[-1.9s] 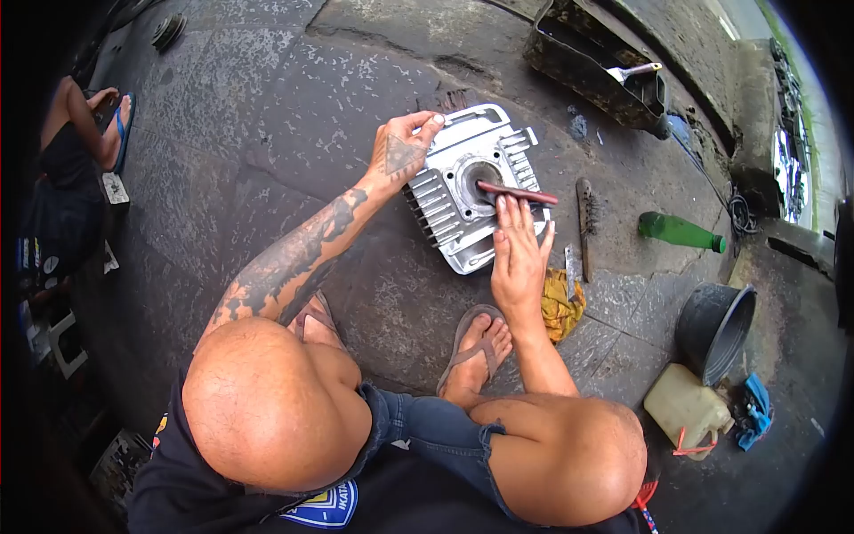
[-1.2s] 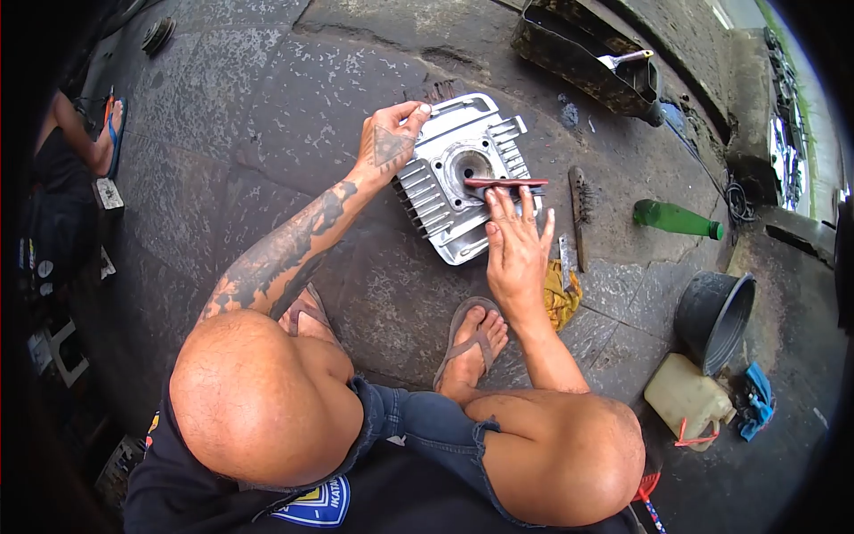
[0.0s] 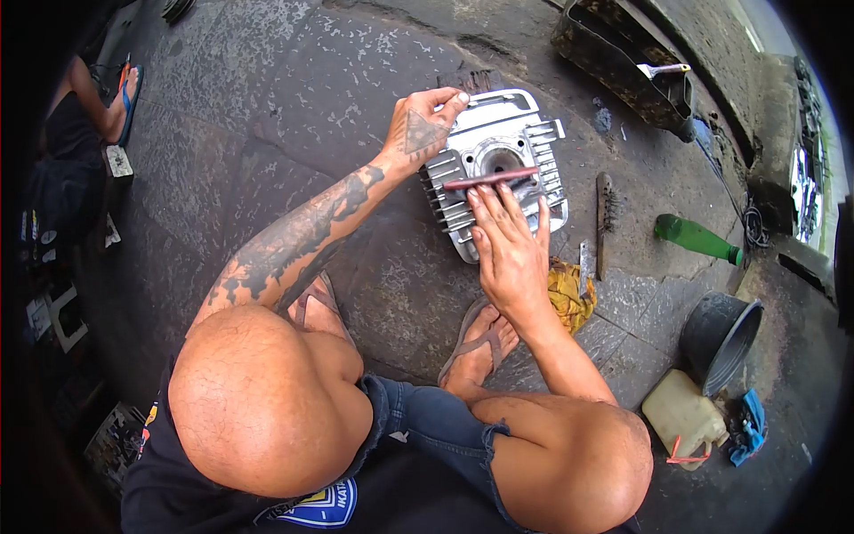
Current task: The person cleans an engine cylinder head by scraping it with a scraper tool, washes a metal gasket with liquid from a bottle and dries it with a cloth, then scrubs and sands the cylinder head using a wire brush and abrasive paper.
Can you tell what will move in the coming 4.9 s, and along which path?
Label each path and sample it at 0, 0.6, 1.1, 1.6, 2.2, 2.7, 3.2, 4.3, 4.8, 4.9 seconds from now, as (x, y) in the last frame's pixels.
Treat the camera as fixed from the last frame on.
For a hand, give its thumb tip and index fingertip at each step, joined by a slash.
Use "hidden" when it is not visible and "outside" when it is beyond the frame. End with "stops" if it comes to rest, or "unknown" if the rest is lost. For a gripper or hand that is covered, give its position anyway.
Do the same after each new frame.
folded red-backed abrasive paper: (491, 180) (493, 162) (490, 160) (497, 181) (496, 179) (492, 139) (490, 173) (461, 151) (465, 151) (502, 123)
left hand: (468, 98)/(461, 101) (468, 96)/(465, 97) (469, 97)/(463, 100) (470, 94)/(463, 99) (465, 93)/(462, 98) (462, 98)/(461, 103) (438, 106)/(440, 110) (426, 111)/(431, 112) (432, 108)/(438, 114) (434, 104)/(438, 110)
right hand: (478, 229)/(475, 193) (485, 212)/(483, 177) (483, 213)/(478, 179) (485, 226)/(484, 192) (484, 227)/(481, 192) (480, 197)/(480, 163) (475, 227)/(477, 193) (462, 198)/(457, 168) (469, 201)/(459, 172) (501, 162)/(497, 131)

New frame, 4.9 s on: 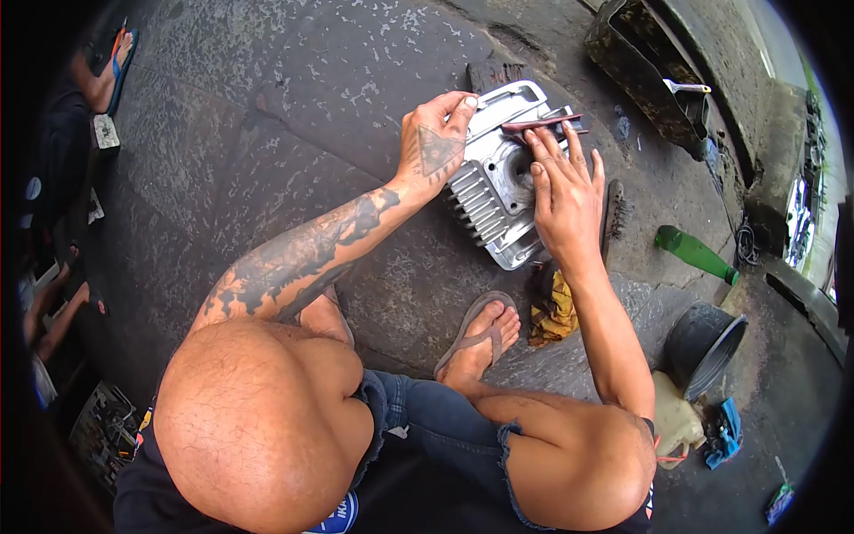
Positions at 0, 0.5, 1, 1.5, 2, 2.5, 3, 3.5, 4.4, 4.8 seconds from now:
silver finned cylinder head: (518, 172) (515, 172) (518, 176) (514, 175) (514, 175) (516, 174) (508, 181) (511, 176) (494, 98) (507, 81)
folded red-backed abrasive paper: (540, 125) (533, 138) (688, 78) (623, 52) (663, 37) (711, 68) (673, 124) (603, 190) (606, 140) (551, 68)
left hand: (471, 95)/(471, 100) (473, 96)/(472, 101) (476, 104)/(473, 98) (354, 143)/(351, 132) (359, 140)/(364, 128) (510, 141)/(464, 99) (504, 121)/(474, 118) (485, 117)/(473, 117) (451, 40)/(429, 11) (461, 27)/(431, 4)
right hand: (535, 165)/(533, 133) (522, 178)/(520, 146) (691, 89)/(697, 85) (632, 62)/(631, 55) (658, 40)/(669, 36) (709, 73)/(719, 72) (676, 108)/(677, 114) (612, 199)/(613, 200) (618, 148)/(615, 150) (544, 75)/(551, 52)

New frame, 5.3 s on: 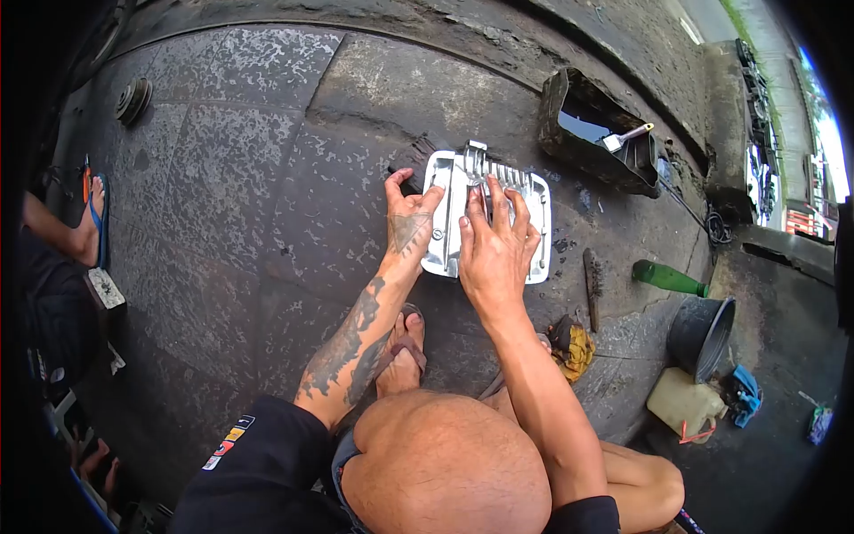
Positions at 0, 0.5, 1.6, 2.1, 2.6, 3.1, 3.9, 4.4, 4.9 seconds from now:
folded red-backed abrasive paper: (486, 208) (480, 223) (481, 211) (482, 215) (478, 226) (488, 201) (492, 209) (523, 246) (520, 224)
left hand: (441, 187)/(412, 172) (433, 193)/(407, 181) (434, 201)/(408, 190) (433, 211)/(413, 205) (431, 215)/(410, 207) (435, 216)/(414, 208) (432, 214)/(413, 209) (438, 202)/(420, 185) (441, 199)/(429, 177)
right hand: (470, 227)/(478, 198) (466, 252)/(468, 219) (464, 239)/(471, 204) (462, 244)/(471, 212) (461, 252)/(471, 221) (474, 220)/(480, 192) (483, 231)/(489, 202) (516, 272)/(518, 241) (519, 245)/(520, 218)

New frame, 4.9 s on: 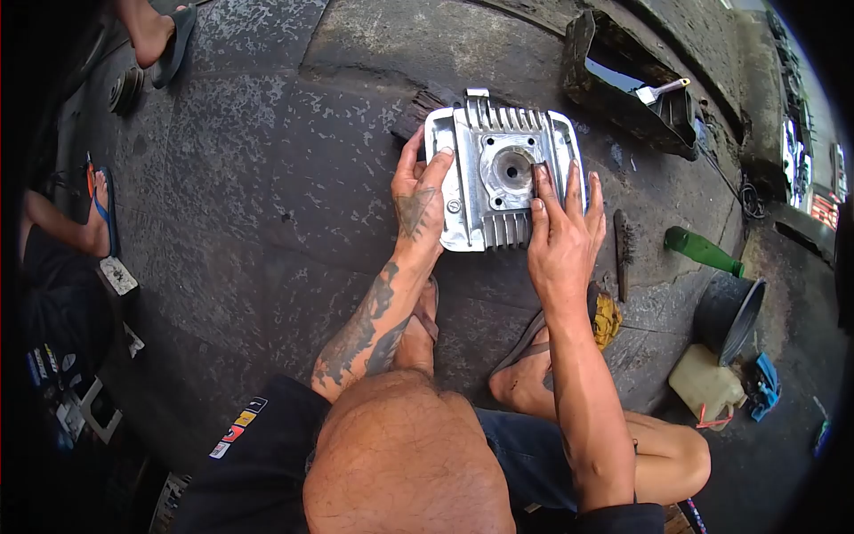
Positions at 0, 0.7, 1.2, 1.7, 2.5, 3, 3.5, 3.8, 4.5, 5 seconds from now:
folded red-backed abrasive paper: (543, 180) (548, 177) (542, 186) (541, 200) (546, 178) (539, 187) (538, 191) (543, 186) (545, 205) (539, 155)
right hand: (541, 205)/(543, 173) (540, 202)/(546, 172) (537, 210)/(544, 180) (537, 225)/(539, 196) (544, 201)/(548, 170) (537, 210)/(541, 179) (532, 219)/(537, 187) (536, 216)/(541, 182) (536, 231)/(541, 198) (544, 183)/(538, 153)

